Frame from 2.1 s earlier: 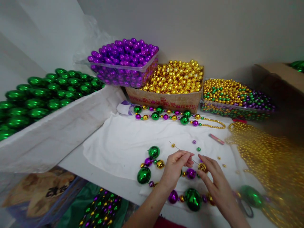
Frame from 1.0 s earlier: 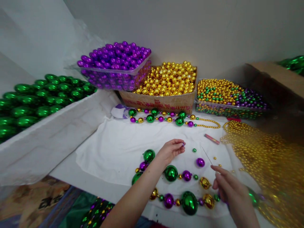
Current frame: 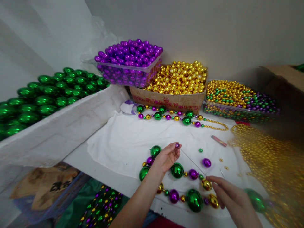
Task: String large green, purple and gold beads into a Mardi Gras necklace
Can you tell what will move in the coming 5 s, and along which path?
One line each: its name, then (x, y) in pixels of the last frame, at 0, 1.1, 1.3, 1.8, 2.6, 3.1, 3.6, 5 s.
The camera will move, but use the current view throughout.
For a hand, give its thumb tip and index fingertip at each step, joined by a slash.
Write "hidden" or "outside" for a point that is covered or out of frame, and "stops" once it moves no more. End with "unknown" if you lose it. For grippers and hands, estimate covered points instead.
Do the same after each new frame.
long beading needle: (193, 161) (190, 152) (189, 153) (209, 146) (228, 144) (236, 151) (213, 155) (191, 163)
green, purple and gold bead necklace: (194, 200) (194, 200) (194, 200) (194, 200) (187, 197) (196, 201) (195, 199) (195, 199)
small purple bead: (177, 145) (204, 169) (218, 179) stops
large green bead: (156, 151) (156, 151) (156, 151) (156, 151) (156, 151) (156, 151) (156, 152) (168, 145)
medium gold bead: (206, 184) (206, 184) (206, 184) (206, 184) (208, 179) (209, 176) stops
left hand: (176, 145)/(177, 145) (198, 158)/(198, 161) (197, 158)/(197, 160) (194, 158)/(194, 154) (223, 189)/(225, 192) (211, 180)/(211, 183) (162, 148)/(156, 146) (166, 143)/(170, 144)
right hand: (213, 183)/(207, 180) (203, 170)/(200, 170) (206, 171)/(204, 173) (224, 167)/(220, 168) (236, 170)/(233, 170) (238, 171)/(236, 172) (225, 174)/(222, 170) (210, 178)/(207, 182)

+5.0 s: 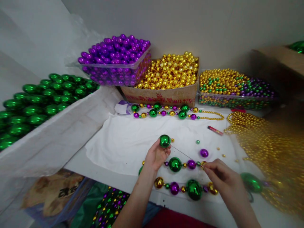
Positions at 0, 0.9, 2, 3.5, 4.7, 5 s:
long beading needle: (187, 156) (184, 155) (185, 148) (204, 154) (198, 153) (195, 153)
large green bead: (165, 141) (170, 144) (208, 171) (223, 171) stops
small gold bead: (172, 140) (172, 140) (172, 140) (173, 140) (176, 144) (182, 146)
left hand: (161, 139)/(166, 139) (169, 143)/(168, 141) (186, 144)/(188, 148) (176, 142)/(177, 140) (176, 145)/(174, 143) (183, 147)/(179, 143)
right hand: (205, 168)/(203, 172) (195, 166)/(193, 169) (204, 165)/(200, 165) (226, 165)/(225, 165) (223, 164)/(222, 163) (210, 161)/(209, 163)

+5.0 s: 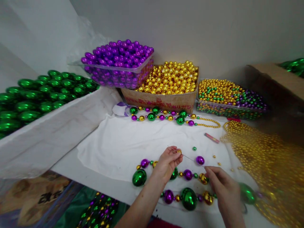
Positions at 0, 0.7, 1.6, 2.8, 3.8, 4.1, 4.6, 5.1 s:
long beading needle: (192, 160) (196, 147) (221, 150) (199, 155) (196, 161) (195, 161) (194, 162) (192, 162)
small gold bead: (179, 152) (215, 164) (232, 173) hidden hidden hidden hidden hidden
medium purple bead: (200, 160) (200, 160) (201, 158) (171, 148) (172, 148) (170, 148) stops
left hand: (181, 153)/(176, 149) (206, 153)/(205, 155) (208, 160)/(206, 157) (168, 145)/(172, 146) (168, 148)/(170, 146) stops
right hand: (206, 169)/(205, 171) (218, 165)/(210, 162) (235, 161)/(234, 163) (223, 171)/(226, 178) (219, 176)/(221, 183) (217, 177)/(220, 183) (216, 174)/(217, 183) (208, 176)/(209, 186)

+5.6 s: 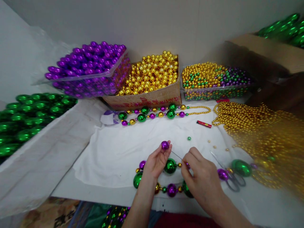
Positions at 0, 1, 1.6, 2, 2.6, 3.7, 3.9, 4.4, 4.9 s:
long beading needle: (177, 156) (179, 127) (212, 112) (204, 126) (194, 141) (186, 147) (185, 147) (164, 128) (169, 116)
large green bead: hidden (190, 170) (203, 149) (206, 156) (206, 156) (206, 156) (206, 156) (192, 159) (179, 160)
medium purple bead: (165, 146) (189, 149) (206, 143) (221, 150) hidden hidden hidden (189, 151) (178, 150)
small green bead: (189, 139) (189, 139) (189, 137) (189, 136) (175, 135) (169, 139) (169, 138) (182, 138) (182, 143)
medium gold bead: hidden hidden (197, 159) (195, 155) (195, 155) (195, 155) (195, 155) (190, 153) (185, 151)
left hand: (162, 146)/(165, 141) (180, 125)/(186, 126) (189, 135)/(191, 131) (190, 138)/(191, 136) (173, 136)/(173, 134) (167, 138)/(169, 137) (167, 136)/(169, 137) (174, 133)/(176, 133) (176, 127)/(179, 127)
right hand: (186, 162)/(184, 169) (189, 140)/(189, 140) (215, 131)/(216, 135) (221, 141)/(222, 143) (214, 152)/(214, 154) (207, 159)/(208, 163) (205, 157)/(206, 161) (185, 138)/(183, 134) (179, 136)/(180, 137)

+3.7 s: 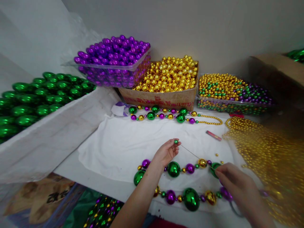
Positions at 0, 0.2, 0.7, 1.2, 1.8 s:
long beading needle: (195, 155) (194, 154) (177, 131) (185, 120) (246, 92)
large green bead: (216, 170) (216, 170) (205, 170) (192, 167) (180, 168)
medium purple bead: hidden hidden (201, 160) (190, 156) hidden
small green bead: (176, 142) (176, 141) (192, 145) (191, 150) hidden
medium gold bead: (202, 163) (202, 163) (200, 162) (197, 159) (191, 170)
left hand: (175, 141)/(177, 140) (175, 139)/(177, 140) (187, 138)/(190, 138) (191, 132)/(194, 133) (191, 145)/(192, 149)
right hand: (217, 172)/(216, 176) (214, 170)/(214, 174) (198, 146)/(195, 141) (192, 142)/(192, 144) (214, 125)/(214, 128)

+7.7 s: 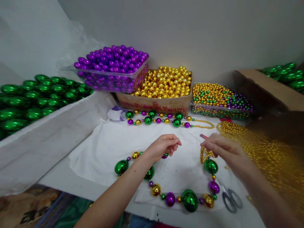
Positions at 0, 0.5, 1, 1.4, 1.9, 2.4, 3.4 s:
long beading needle: hidden (266, 128) (300, 119) hidden hidden hidden hidden
green, purple and gold bead necklace: (190, 200) (197, 204) (206, 211) (206, 218) (205, 224) (200, 219) (203, 217)
left hand: (181, 141)/(180, 145) (200, 133)/(198, 139) (218, 145)/(215, 151) (216, 148)/(212, 154) (200, 145)/(195, 151) (187, 150)/(185, 155) (209, 138)/(207, 142)
right hand: (206, 145)/(201, 149) (210, 127)/(204, 133) (237, 105)/(233, 113) (252, 89)/(250, 99) outside (249, 85)/(253, 92) (210, 136)/(206, 139)

